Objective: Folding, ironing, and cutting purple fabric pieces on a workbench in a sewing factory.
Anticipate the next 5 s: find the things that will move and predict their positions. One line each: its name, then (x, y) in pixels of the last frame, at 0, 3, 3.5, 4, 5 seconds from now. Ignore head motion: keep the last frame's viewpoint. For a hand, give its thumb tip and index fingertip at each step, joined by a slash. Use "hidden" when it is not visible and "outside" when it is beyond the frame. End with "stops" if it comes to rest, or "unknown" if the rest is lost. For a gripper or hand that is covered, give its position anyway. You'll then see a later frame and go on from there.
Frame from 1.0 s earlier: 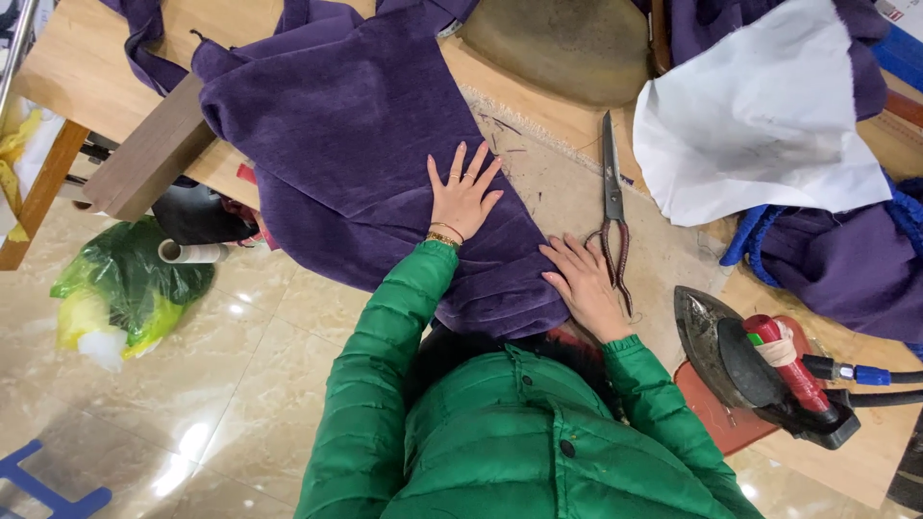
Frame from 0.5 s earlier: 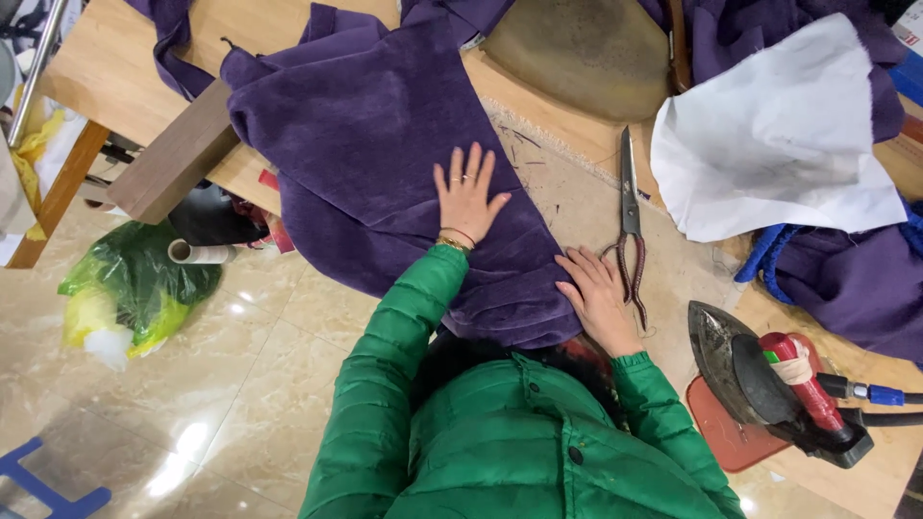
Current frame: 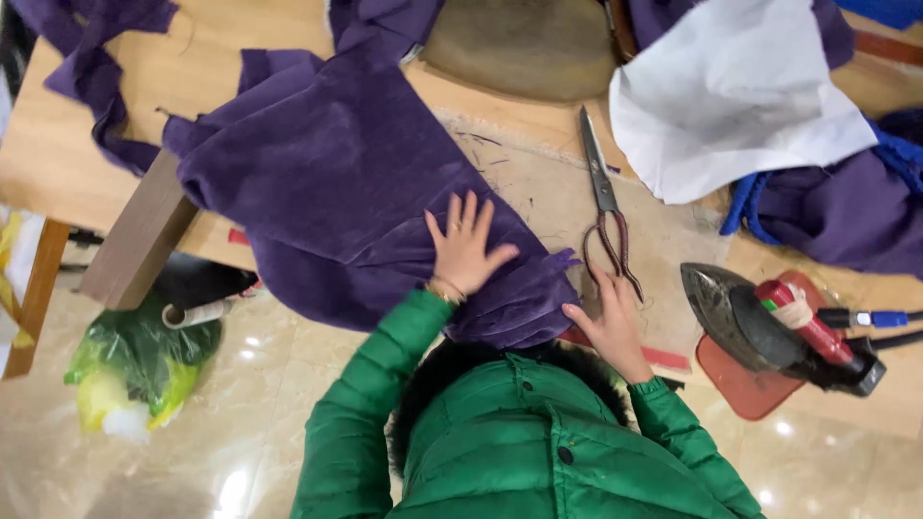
large purple velvet garment piece: (353, 195) (387, 140) (409, 187) (433, 240) (607, 363)
left hand: (511, 245)/(487, 199) (176, 178)/(180, 180) unknown

